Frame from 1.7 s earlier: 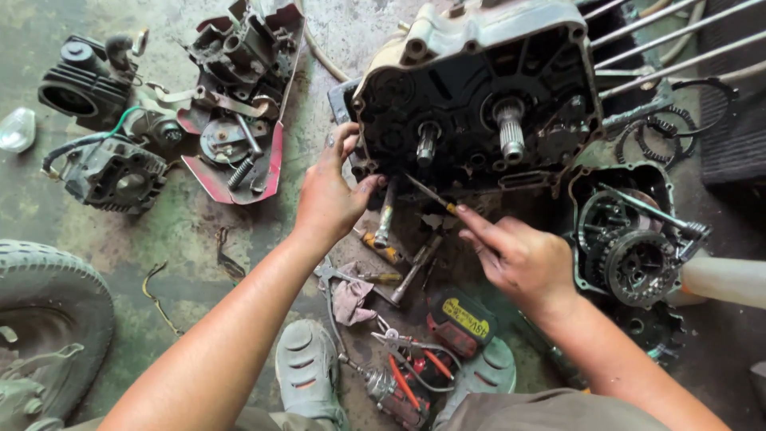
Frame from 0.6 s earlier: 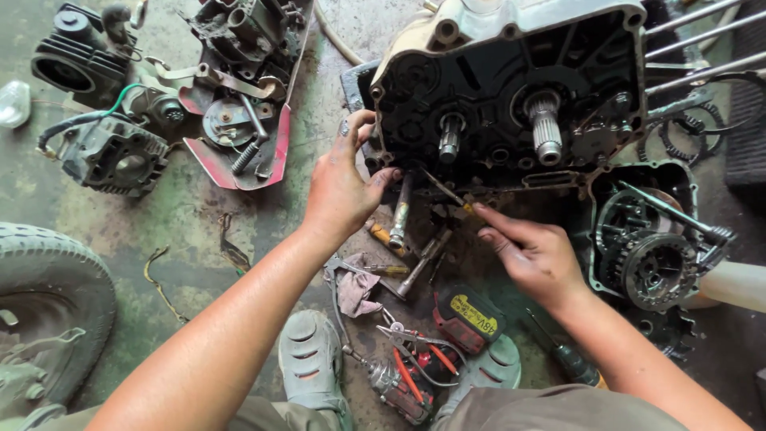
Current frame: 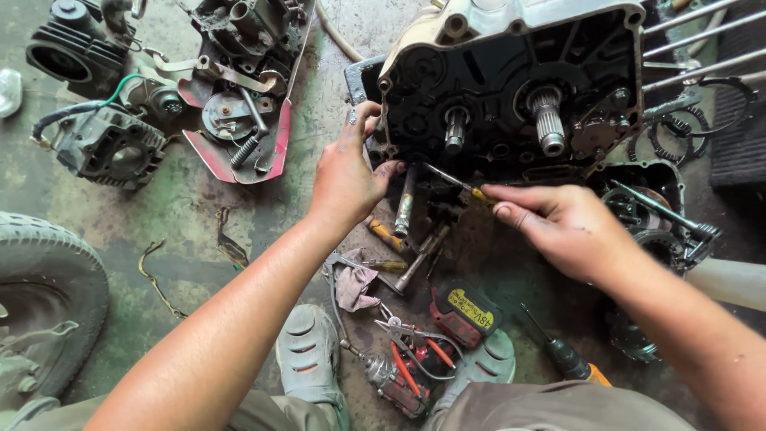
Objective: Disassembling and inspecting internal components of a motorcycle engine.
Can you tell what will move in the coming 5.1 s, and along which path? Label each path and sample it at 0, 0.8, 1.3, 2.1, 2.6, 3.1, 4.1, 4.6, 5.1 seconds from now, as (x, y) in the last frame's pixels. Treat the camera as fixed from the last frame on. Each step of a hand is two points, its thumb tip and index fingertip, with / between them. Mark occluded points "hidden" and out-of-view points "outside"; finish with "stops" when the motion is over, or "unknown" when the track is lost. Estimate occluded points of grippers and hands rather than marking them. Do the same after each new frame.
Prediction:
screwdriver with green and yellow handle: (481, 195) (468, 215) (465, 211) (481, 202) (477, 191) (480, 212) (477, 207) stops
left hand: (400, 168)/(376, 108) (400, 167)/(376, 107) (399, 167)/(376, 109) (398, 169)/(375, 112) (396, 169)/(372, 111) (368, 200)/(352, 151) (400, 169)/(378, 98) stops
right hand: (500, 216)/(490, 195) (484, 231)/(472, 209) (476, 234)/(475, 207) (494, 234)/(489, 200) (515, 217)/(480, 189) (518, 238)/(485, 216) (494, 230)/(483, 200) (499, 228)/(489, 199) (492, 230)/(481, 202)

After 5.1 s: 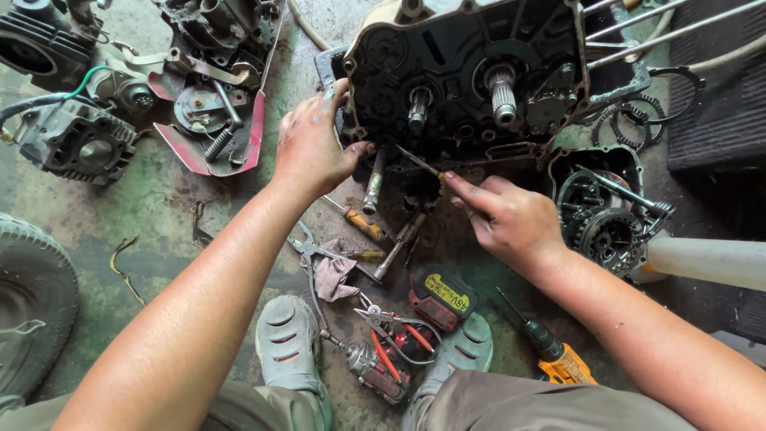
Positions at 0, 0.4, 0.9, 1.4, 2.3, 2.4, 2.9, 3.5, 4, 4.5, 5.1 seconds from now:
screwdriver with green and yellow handle: (443, 177) (444, 177) (443, 177) (445, 180) (437, 186) (434, 187) (432, 188) (431, 192) (429, 189) (441, 184) (439, 184)
right hand: (459, 204)/(447, 177) (461, 206)/(447, 176) (461, 204)/(448, 173) (461, 206)/(453, 179) (449, 212)/(443, 185) (447, 213)/(442, 186) (442, 212)/(437, 185) (442, 218)/(436, 189) (439, 214)/(434, 187) (458, 208)/(446, 179) (451, 205)/(444, 180)

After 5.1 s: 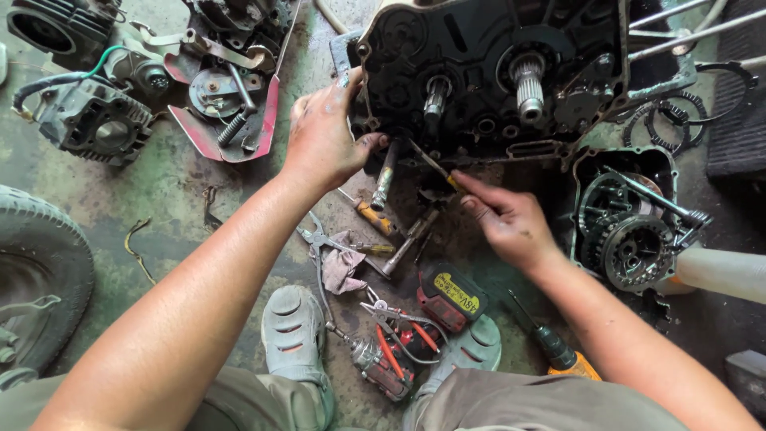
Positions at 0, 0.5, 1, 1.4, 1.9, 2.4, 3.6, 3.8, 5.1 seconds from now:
screwdriver with green and yellow handle: (454, 182) (449, 184) (435, 173) (453, 171) (435, 157) (446, 164) (502, 178) (490, 193) (453, 206)
left hand: (385, 143)/(360, 71) (385, 143)/(359, 72) (383, 142)/(360, 67) (383, 142)/(361, 63) (383, 139)/(357, 65) (388, 165)/(353, 94) (366, 159)/(361, 38) (385, 156)/(364, 39) (383, 149)/(377, 49)
right hand: (465, 204)/(459, 177) (458, 207)/(454, 180) (446, 198)/(442, 168) (470, 199)/(461, 165) (457, 191)/(458, 185) (477, 186)/(477, 184) (515, 206)/(526, 176) (500, 222)/(510, 198) (458, 230)/(462, 204)

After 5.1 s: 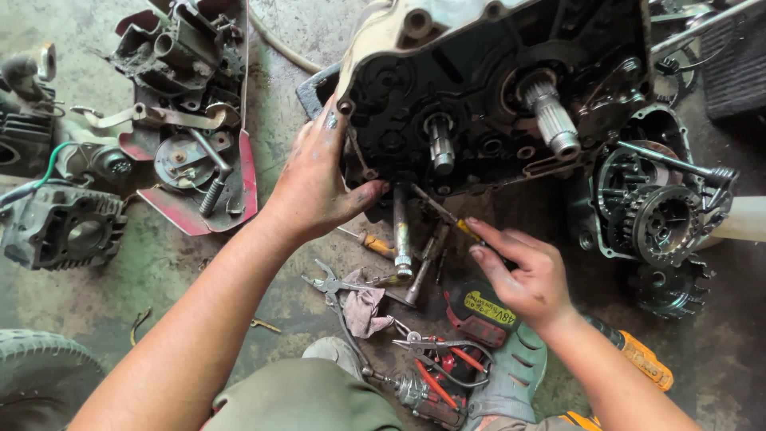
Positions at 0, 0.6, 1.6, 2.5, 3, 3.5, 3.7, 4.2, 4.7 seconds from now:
screwdriver with green and yellow handle: (464, 227) (451, 230) (470, 217) (470, 207) (469, 207) (476, 228) (483, 236) (470, 233) (459, 242)
right hand: (476, 252)/(474, 223) (454, 254)/(457, 225) (479, 248)/(475, 211) (516, 238)/(474, 204) (527, 237)/(473, 207) (506, 257)/(478, 225) (491, 267)/(487, 225) (476, 259)/(469, 227) (462, 265)/(462, 231)

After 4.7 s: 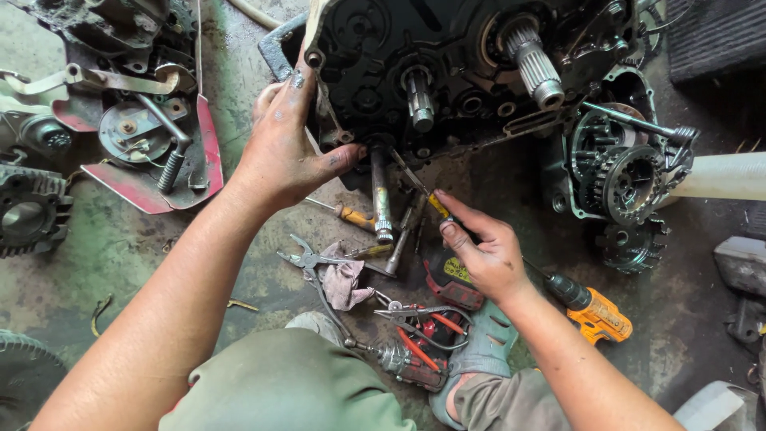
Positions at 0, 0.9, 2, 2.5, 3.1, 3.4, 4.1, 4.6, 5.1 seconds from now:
screwdriver with green and yellow handle: (439, 207) (443, 193) (434, 197) (429, 197) (430, 197) (429, 197) (451, 193) (438, 201) (432, 184)
left hand: (354, 158)/(324, 59) (353, 158)/(321, 57) (355, 155)/(315, 59) (353, 156)/(314, 59) (355, 157)/(315, 57) (355, 157)/(313, 49) (355, 157)/(317, 50) (354, 158)/(314, 45) (353, 161)/(311, 50)
right hand: (443, 229)/(442, 196) (447, 212)/(444, 182) (444, 217)/(431, 187) (429, 217)/(433, 184) (432, 218)/(429, 185) (430, 217)/(428, 185) (461, 214)/(449, 182) (446, 220)/(440, 189) (437, 201)/(437, 175)

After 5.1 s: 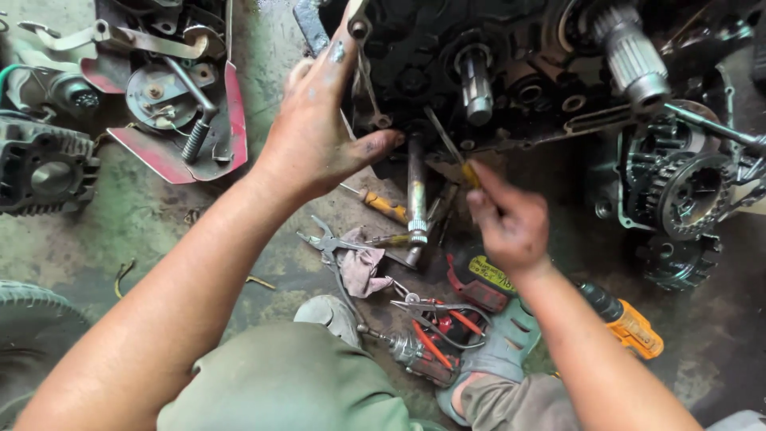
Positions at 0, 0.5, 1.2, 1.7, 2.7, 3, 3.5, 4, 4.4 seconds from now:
screwdriver with green and yellow handle: (470, 176) (490, 187) (511, 156) (518, 157) (500, 171) (509, 173) stops
left hand: (388, 145)/(353, 17) (390, 146)/(359, 18) (386, 148)/(359, 31) (386, 147)/(352, 45) (389, 144)/(372, 57) (390, 144)/(372, 53) (387, 143)/(363, 53) (385, 145)/(359, 53) (388, 147)/(360, 45)
right hand: (474, 195)/(477, 167) (488, 212)/(494, 178) (553, 193)/(527, 148) (550, 190)/(530, 151) (520, 196)/(502, 168) (540, 203)/(518, 167) (546, 198)/(519, 165) (579, 212)/(538, 175) (584, 208)/(527, 175)

